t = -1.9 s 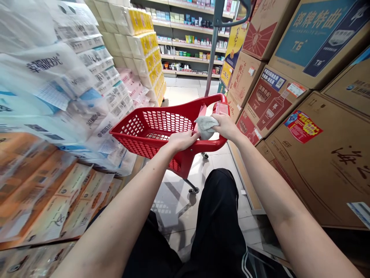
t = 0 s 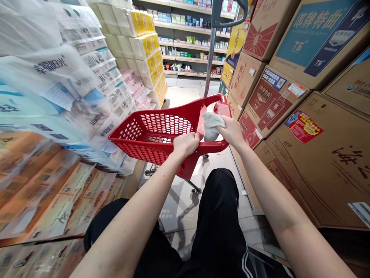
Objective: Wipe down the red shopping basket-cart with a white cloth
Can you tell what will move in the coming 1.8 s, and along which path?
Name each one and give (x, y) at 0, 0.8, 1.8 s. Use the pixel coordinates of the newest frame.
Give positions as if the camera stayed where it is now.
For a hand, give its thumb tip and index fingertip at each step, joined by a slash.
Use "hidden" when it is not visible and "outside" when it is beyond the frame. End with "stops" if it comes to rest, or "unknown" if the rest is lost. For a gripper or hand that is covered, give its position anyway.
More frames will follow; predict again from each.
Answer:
white cloth: (212, 126) (210, 128) (197, 142)
left hand: (197, 134)/(196, 142) (194, 132)/(194, 139) (184, 130)/(185, 137)
right hand: (218, 125)/(216, 126) (214, 128)/(214, 132) (198, 146)/(196, 138)

